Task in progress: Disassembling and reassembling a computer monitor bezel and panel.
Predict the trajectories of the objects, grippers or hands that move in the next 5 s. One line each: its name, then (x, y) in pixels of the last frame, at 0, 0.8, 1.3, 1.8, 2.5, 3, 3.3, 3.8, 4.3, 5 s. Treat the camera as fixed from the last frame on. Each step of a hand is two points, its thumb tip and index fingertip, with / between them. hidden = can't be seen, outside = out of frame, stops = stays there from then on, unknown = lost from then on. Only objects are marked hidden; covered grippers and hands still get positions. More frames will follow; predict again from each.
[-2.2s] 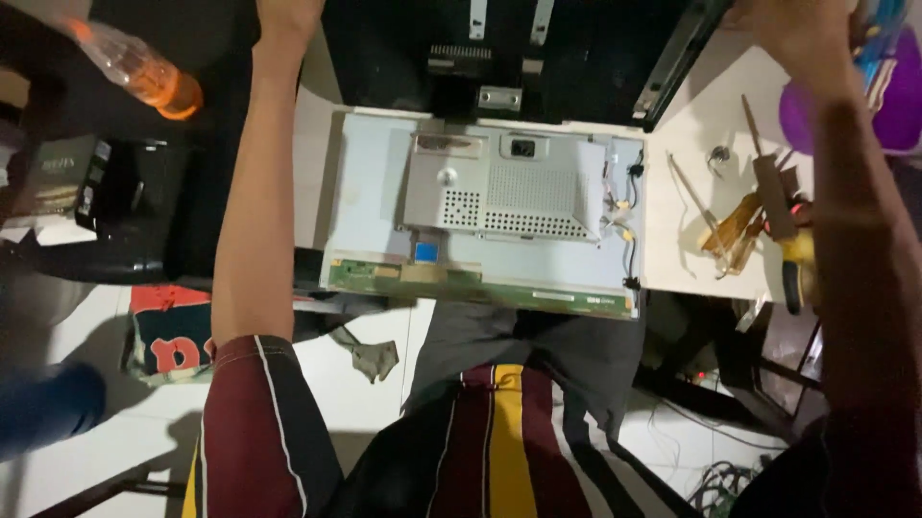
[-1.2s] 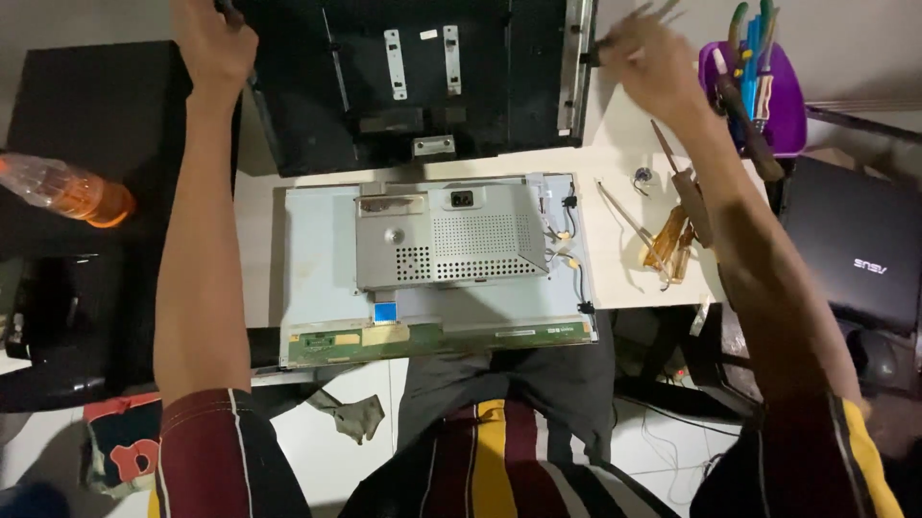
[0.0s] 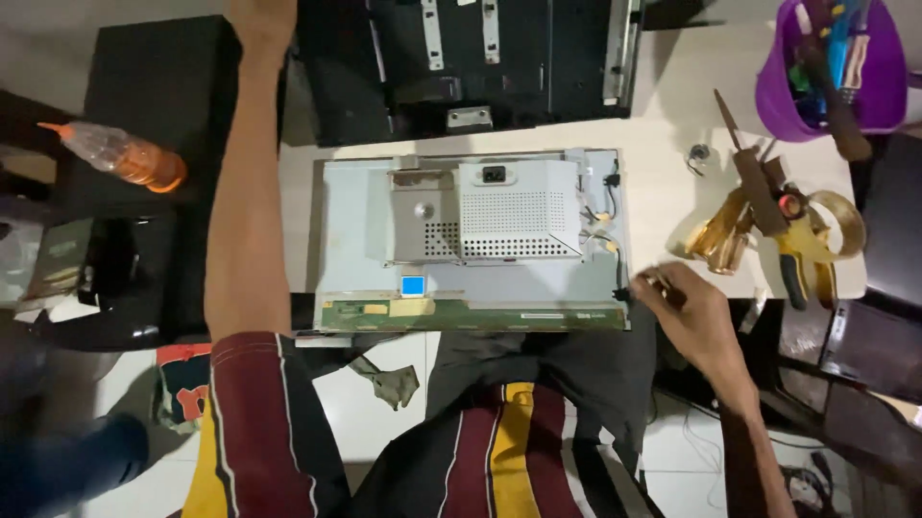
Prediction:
black monitor back cover: (464, 55) (448, 19) outside outside outside outside outside (442, 95) stops
silver LCD panel assembly: (471, 242) (461, 249) (450, 254) (456, 247) (457, 251) (467, 252) (469, 247) (449, 251) (450, 238) (439, 240)
thin cable with white connectors: (655, 285) (646, 306) (649, 323) (646, 315) (645, 316) (651, 319) (651, 315) (604, 223) (558, 134) (529, 133)
left hand: (272, 1)/outside outside outside outside outside outside outside (468, 328)/(485, 336) (494, 330)/(508, 328) (480, 327)/(482, 343)
right hand: (636, 281)/(645, 287) (625, 313)/(638, 304) (624, 319)/(624, 316) (622, 316)/(621, 316) (620, 315)/(618, 324) (627, 316)/(619, 325) (628, 311)/(621, 317) (592, 185)/(613, 196) (539, 131)/(552, 138) (530, 135)/(540, 147)

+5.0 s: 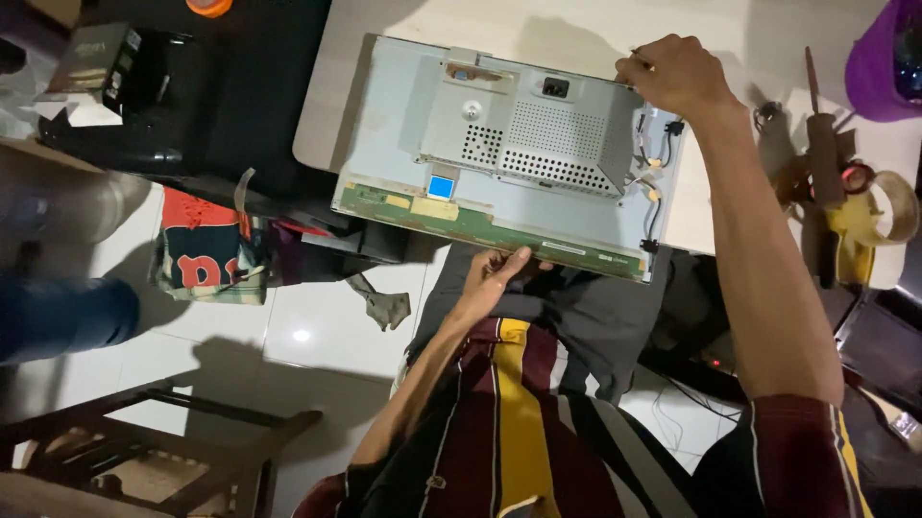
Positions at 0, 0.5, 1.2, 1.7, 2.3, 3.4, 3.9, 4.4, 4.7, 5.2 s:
silver LCD panel assembly: (507, 154) (507, 166) (484, 193) (477, 187) (479, 207) (484, 211) (480, 213) (474, 215) (465, 208) (466, 212)
thin cable with white connectors: (638, 56) hidden hidden (631, 210) (623, 239) (626, 333) (633, 337) (619, 359) (610, 364) (603, 359)
left hand: (523, 253)/(520, 272) (481, 263)/(483, 260) (414, 247)/(431, 270) (402, 229)/(410, 232) (401, 211)/(415, 223) (412, 198)/(387, 208) (411, 224)/(398, 215) (403, 223)/(392, 214) (390, 221)/(380, 213) (396, 226)/(388, 217)
right hand: (627, 68)/(631, 86) (629, 107)/(640, 117) (598, 162)/(620, 185) (615, 201)/(624, 213) (615, 235)/(621, 233) (599, 287)/(603, 329) (607, 313)/(607, 358) (600, 344)/(604, 379) (591, 352)/(599, 380) (588, 346)/(591, 377)

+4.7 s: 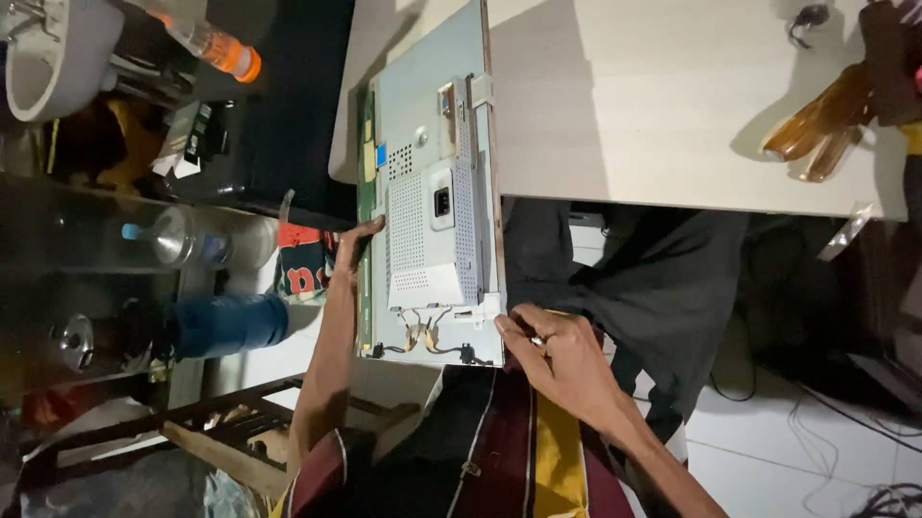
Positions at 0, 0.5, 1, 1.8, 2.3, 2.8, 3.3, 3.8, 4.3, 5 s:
silver LCD panel assembly: (428, 199) (427, 203) (437, 204) (437, 205) (448, 202) (439, 195) (444, 196) (440, 199) (436, 212) (437, 204)
thin cable with white connectors: (534, 340) (534, 335) (552, 323) (553, 320) (572, 267) (560, 203) (576, 131) (560, 114) stops
left hand: (386, 223)/(387, 218) (387, 227)/(389, 220) (396, 219)/(396, 213) (389, 204)/(381, 214) (394, 185)/(376, 204) (389, 189)/(381, 190) (386, 201)/(383, 209) (388, 194)/(373, 198) (378, 208)/(349, 208) (484, 169)/(473, 122)
right hand: (506, 327)/(521, 356) (512, 322)/(523, 354) (529, 312)/(539, 348) (529, 308)/(534, 336) (561, 173)/(533, 163) (525, 114)/(508, 112) (588, 58)/(579, 42) (557, 216)/(560, 217) (526, 279)/(520, 279) (521, 270)/(518, 285)

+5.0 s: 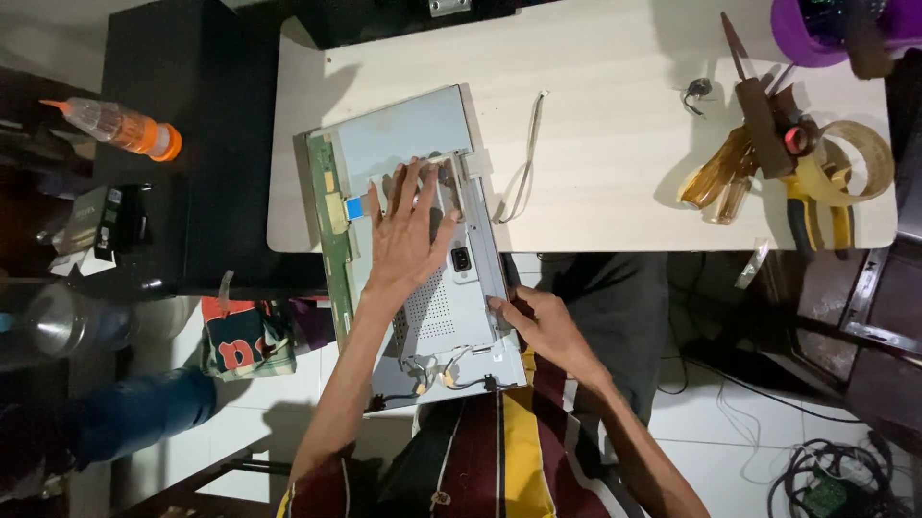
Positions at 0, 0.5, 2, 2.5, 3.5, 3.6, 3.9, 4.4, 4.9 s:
silver LCD panel assembly: (413, 249) (415, 244) (435, 236) (436, 239) (421, 240) (419, 240) (415, 244) stops
thin cable with white connectors: (529, 161) (529, 164) (485, 172) (474, 179) (471, 180) (467, 181) (465, 183) (469, 181) (564, 221)
right hand: (502, 302)/(500, 315) (523, 135)/(541, 124) (489, 178)/(483, 177) (483, 187)/(479, 183) (473, 181)/(472, 182) (471, 181)/(470, 180) (470, 182)/(467, 183) (472, 185)/(470, 184) (487, 170)/(477, 168)

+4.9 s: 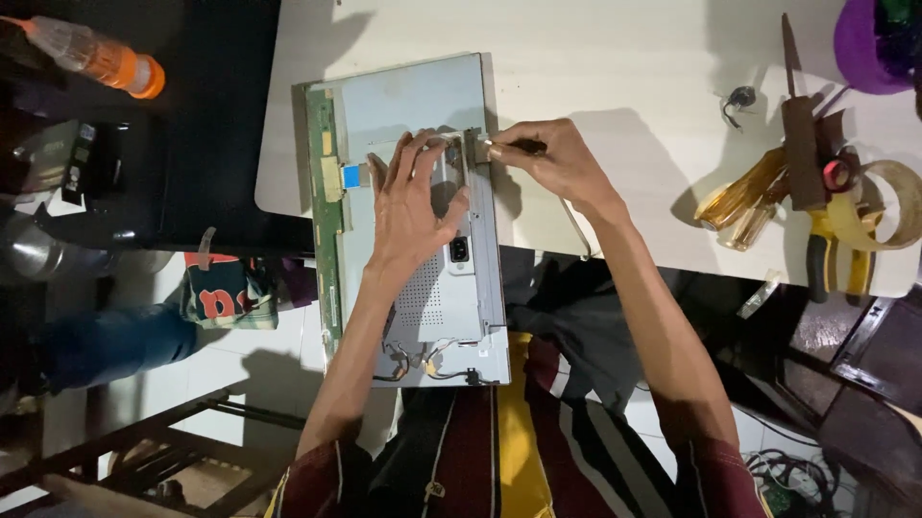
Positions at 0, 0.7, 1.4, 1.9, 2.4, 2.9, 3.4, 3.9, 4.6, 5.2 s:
silver LCD panel assembly: (408, 224) (400, 233) (397, 241) (394, 239) (395, 232) (394, 232) (392, 233) (395, 235) (405, 228) (403, 228)
thin cable with white connectors: (572, 219) (544, 205) (543, 232) (535, 218) (577, 210) (560, 165) (575, 146) (584, 146) (586, 139) (534, 77)
right hand: (500, 152)/(489, 149) (495, 153)/(493, 144) (479, 171)/(478, 162) (488, 157)/(491, 155) (563, 132)/(556, 134) (607, 125)/(638, 103) (512, 219)/(509, 209) (504, 196)/(499, 190) (485, 161)/(485, 166) (490, 154)/(487, 165)

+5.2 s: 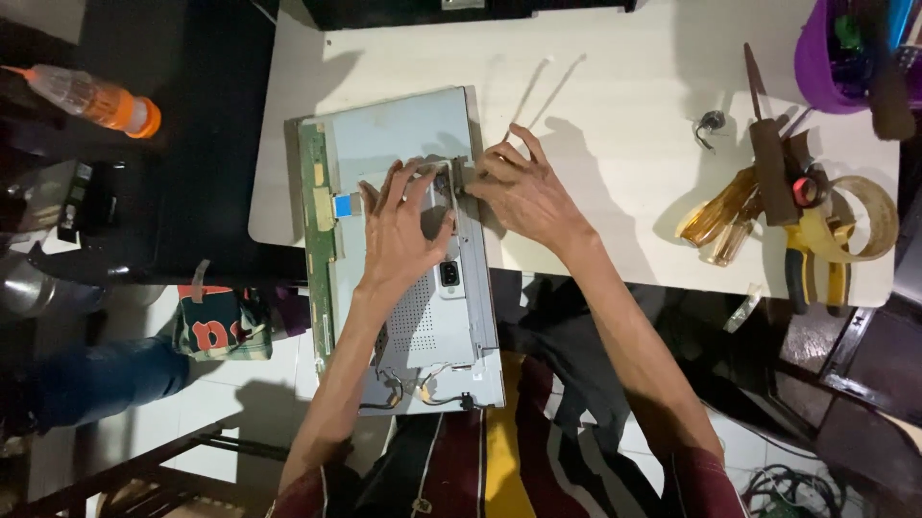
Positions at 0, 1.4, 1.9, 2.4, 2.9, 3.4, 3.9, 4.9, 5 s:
silver LCD panel assembly: (399, 256) (413, 246) (413, 245) (414, 244) (413, 247) (415, 246) (414, 243) (412, 245) (410, 249)
right hand: (481, 183)/(478, 193) (478, 195)/(471, 190) (474, 196)/(471, 192) (474, 192)/(473, 190) (472, 194)/(469, 188) (471, 195)/(471, 191) (477, 192)/(477, 188) (500, 171)/(496, 153) (516, 149)/(521, 134)

